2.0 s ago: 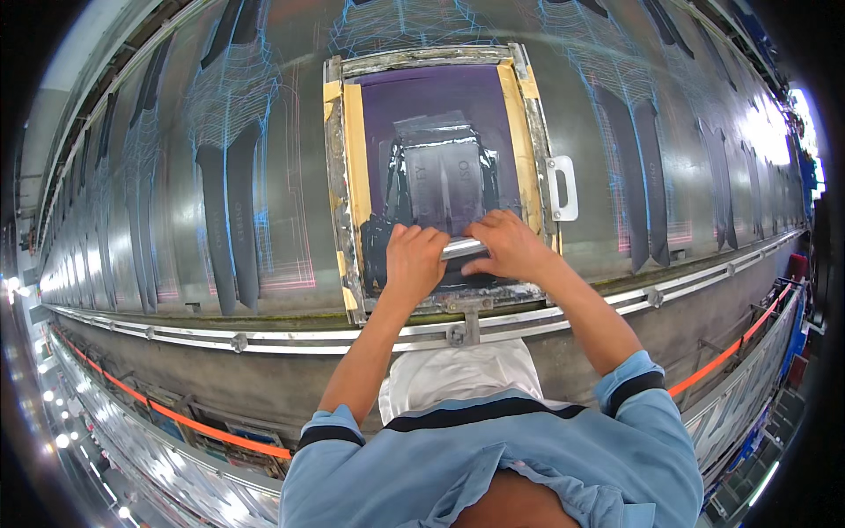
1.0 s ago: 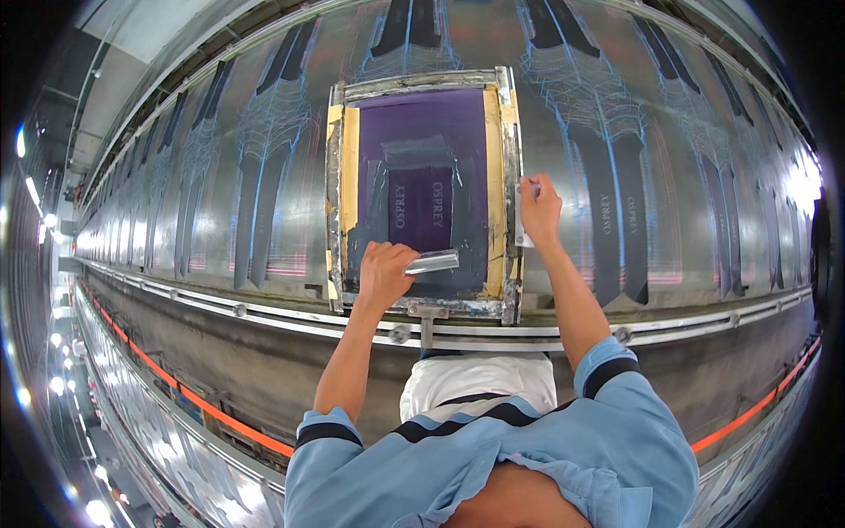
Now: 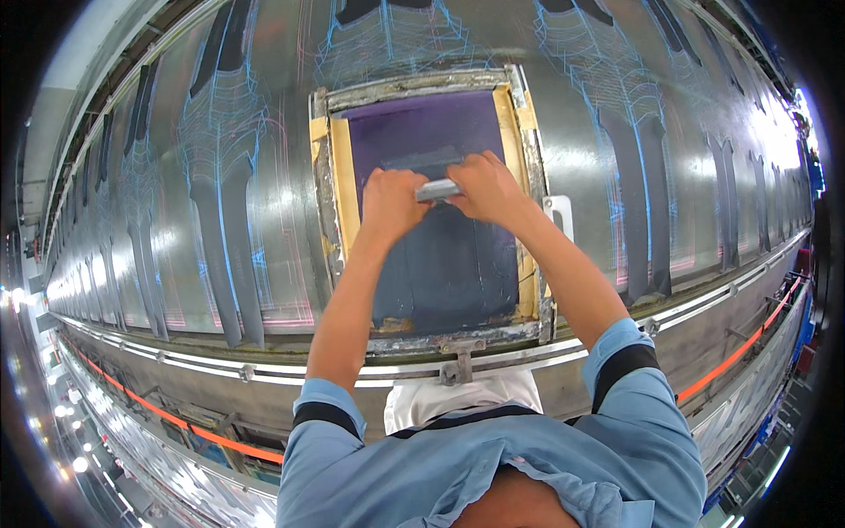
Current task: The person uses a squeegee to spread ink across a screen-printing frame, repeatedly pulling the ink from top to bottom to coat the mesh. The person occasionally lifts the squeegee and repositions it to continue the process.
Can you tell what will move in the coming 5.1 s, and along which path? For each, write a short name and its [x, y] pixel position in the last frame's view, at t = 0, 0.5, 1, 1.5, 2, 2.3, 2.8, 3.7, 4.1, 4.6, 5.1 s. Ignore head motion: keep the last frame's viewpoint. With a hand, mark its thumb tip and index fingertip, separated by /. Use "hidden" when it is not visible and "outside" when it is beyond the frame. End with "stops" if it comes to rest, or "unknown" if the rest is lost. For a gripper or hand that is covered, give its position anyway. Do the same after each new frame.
metal-handled squeegee: [434, 190] [438, 174] [452, 290] [434, 167] [454, 282] [460, 279] [250, 303] [227, 219] [247, 301] [244, 259] [234, 210]
screen-printing frame with purple mesh: [433, 209] [433, 209] [433, 209] [433, 209] [433, 209] [440, 206] [245, 238] [234, 246] stops
left hand: [429, 202]/[422, 191] [430, 190]/[422, 178] [441, 298]/[443, 286] [429, 181]/[418, 170] [440, 290]/[445, 278] [436, 289]/[446, 273] [248, 311]/[243, 304] [229, 229]/[223, 221] [243, 305]/[237, 299] [242, 266]/[235, 258] [231, 224]/[225, 217]
right hand: [453, 202]/[456, 185] [457, 187]/[461, 173] [473, 295]/[473, 282] [447, 179]/[452, 165] [528, 191]/[548, 174] [560, 168]/[567, 175] [315, 209]/[327, 212] [232, 229]/[237, 215] [260, 305]/[254, 293] [253, 264]/[251, 255] [246, 221]/[247, 208]

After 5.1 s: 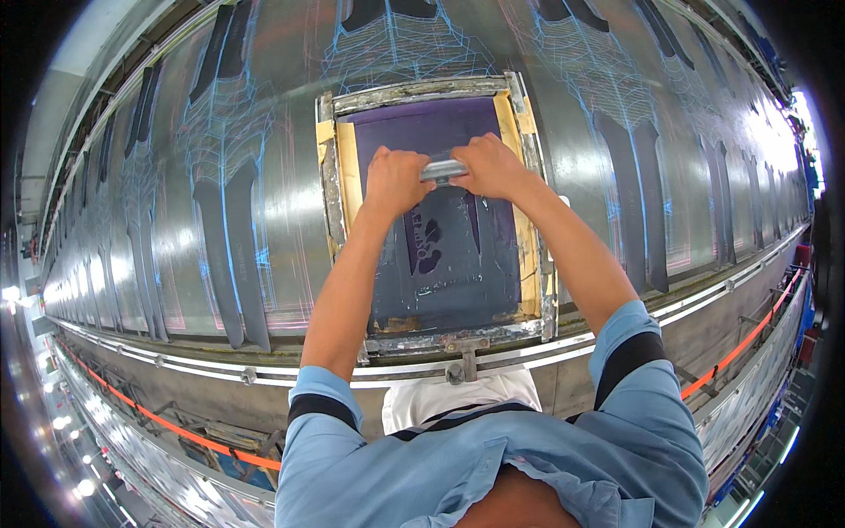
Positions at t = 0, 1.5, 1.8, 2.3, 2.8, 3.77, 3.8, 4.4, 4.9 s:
metal-handled squeegee: [440, 169] [242, 314] [253, 330] [229, 217] [241, 255] [234, 208] [237, 215] [252, 309] [165, 306]
screen-printing frame with purple mesh: [436, 214] [233, 242] [252, 241] [239, 246] [239, 246] [239, 246] [239, 246] [263, 239] [170, 259]
left hand: [431, 186]/[422, 176] [239, 319]/[233, 314] [250, 338]/[244, 328] [230, 229]/[225, 218] [236, 268]/[232, 257] [233, 226]/[226, 215] [234, 228]/[227, 218] [244, 317]/[240, 303] [164, 309]/[161, 305]
right hand: [458, 184]/[460, 169] [302, 217]/[314, 216] [319, 214]/[329, 210] [236, 228]/[241, 211] [253, 265]/[253, 252] [246, 223]/[247, 212] [246, 226]/[247, 215] [323, 212]/[337, 211] [189, 245]/[197, 243]

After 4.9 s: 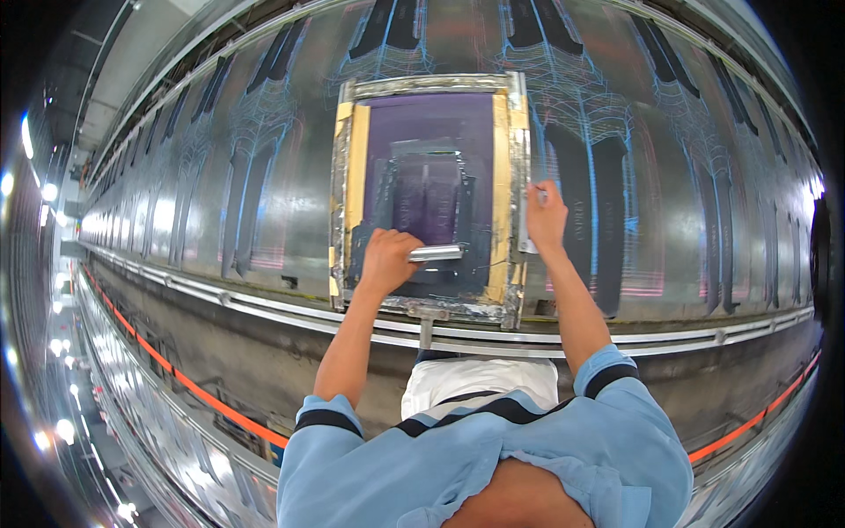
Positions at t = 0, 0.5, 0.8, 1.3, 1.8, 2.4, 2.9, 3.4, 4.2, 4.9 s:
metal-handled squeegee: [426, 253] [393, 275] [394, 177] [395, 262] [400, 191] [400, 163] [396, 264] [366, 254] [251, 253] [247, 252]
screen-printing frame with purple mesh: [429, 198] [411, 205] [399, 204] [399, 204] [399, 204] [399, 204] [399, 204] [385, 198] [277, 208] [261, 206]
left hand: [419, 259]/[422, 251] [387, 280]/[382, 271] [387, 192]/[379, 182] [386, 267]/[384, 256] [391, 205]/[386, 193] [392, 175]/[389, 165] [380, 269]/[384, 255] [351, 262]/[354, 248] [248, 260]/[245, 252] [244, 256]/[243, 248]
right hand: [531, 186]/[537, 189] [497, 188]/[505, 191] [414, 168]/[430, 157] [409, 267]/[408, 254] [412, 201]/[415, 191] [411, 174]/[415, 162] [422, 228]/[432, 209] [473, 172]/[483, 181] [319, 193]/[328, 198] [254, 256]/[253, 246]

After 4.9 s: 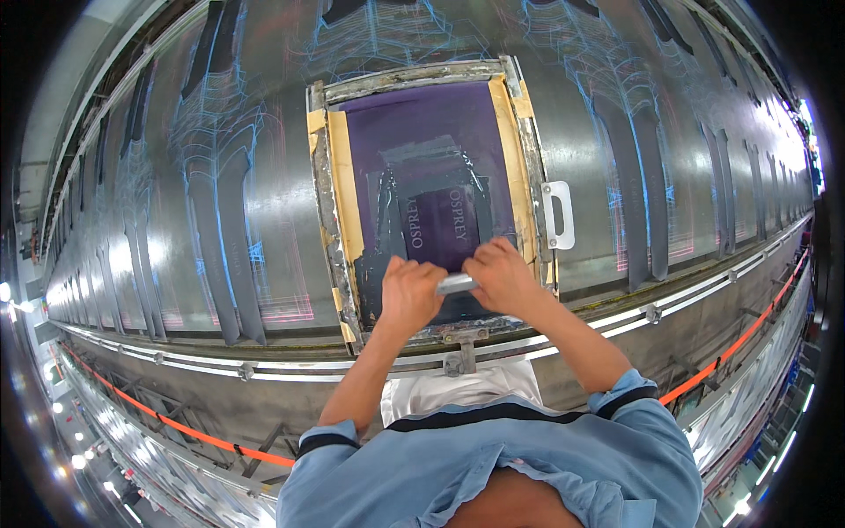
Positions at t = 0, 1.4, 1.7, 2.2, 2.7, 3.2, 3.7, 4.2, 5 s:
metal-handled squeegee: [454, 282] [447, 241] [455, 277] [360, 289] [260, 332] [228, 220] [252, 297] [248, 271] [244, 230]
screen-printing frame with purple mesh: [432, 201] [432, 201] [432, 201] [346, 204] [257, 228] [247, 237] stops
left hand: [441, 290]/[444, 279] [435, 251]/[435, 240] [435, 288]/[444, 274] [341, 296]/[346, 285] [254, 333]/[250, 328] [232, 232]/[226, 221] [248, 302]/[243, 295] [245, 278]/[239, 268] [239, 243]/[233, 232]
right hand: [472, 285]/[470, 271] [460, 252]/[463, 234] [546, 169]/[563, 161] [462, 175]/[473, 179] [319, 200]/[331, 198] [232, 227]/[244, 204] [264, 305]/[262, 292] [263, 275]/[258, 263] [254, 241]/[255, 227]

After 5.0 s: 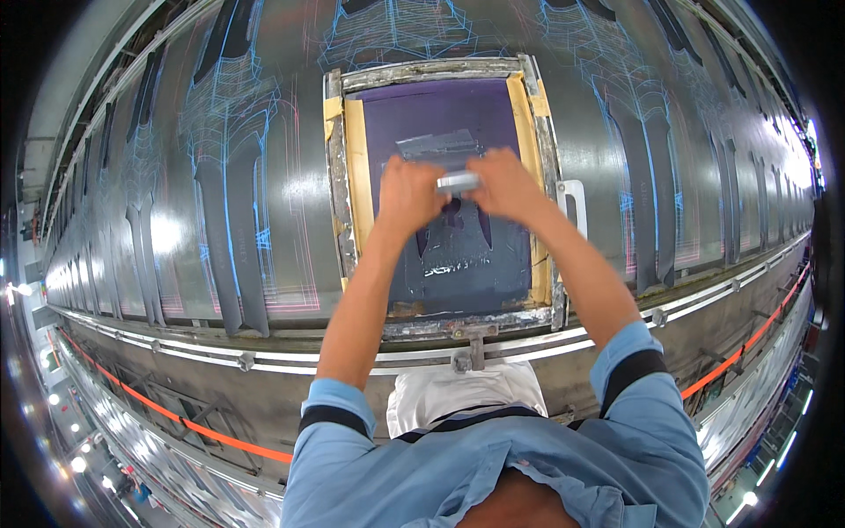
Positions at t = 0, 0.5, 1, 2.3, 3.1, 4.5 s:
metal-handled squeegee: [457, 182] [467, 273] [307, 281] [258, 278] [259, 281] [266, 316]
screen-printing frame with purple mesh: [444, 195] [445, 193] [299, 215] [242, 225] stops
left hand: [446, 198]/[441, 183] [443, 283]/[451, 269] [300, 287]/[298, 279] [254, 284]/[248, 276] [254, 287]/[249, 276] [260, 320]/[255, 310]
right hand: [469, 197]/[473, 181] [564, 169]/[568, 170] [402, 179]/[413, 177] [271, 283]/[267, 271] [272, 287]/[267, 273] [336, 190]/[348, 188]

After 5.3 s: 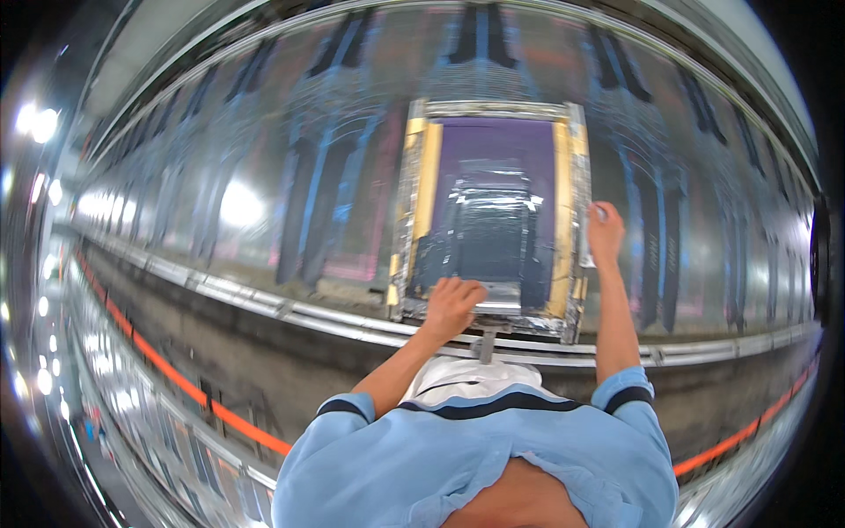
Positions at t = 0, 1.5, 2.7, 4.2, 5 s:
metal-handled squeegee: [488, 304] [444, 252] [491, 228] [490, 248] [492, 208]
left hand: [466, 307]/[483, 294] [440, 273]/[431, 260] [480, 233]/[481, 223] [475, 251]/[479, 239] [480, 222]/[479, 213]
right hand: [593, 205]/[595, 205] [575, 205]/[580, 208] [581, 213]/[585, 215] [514, 253]/[512, 241] [511, 227]/[511, 216]

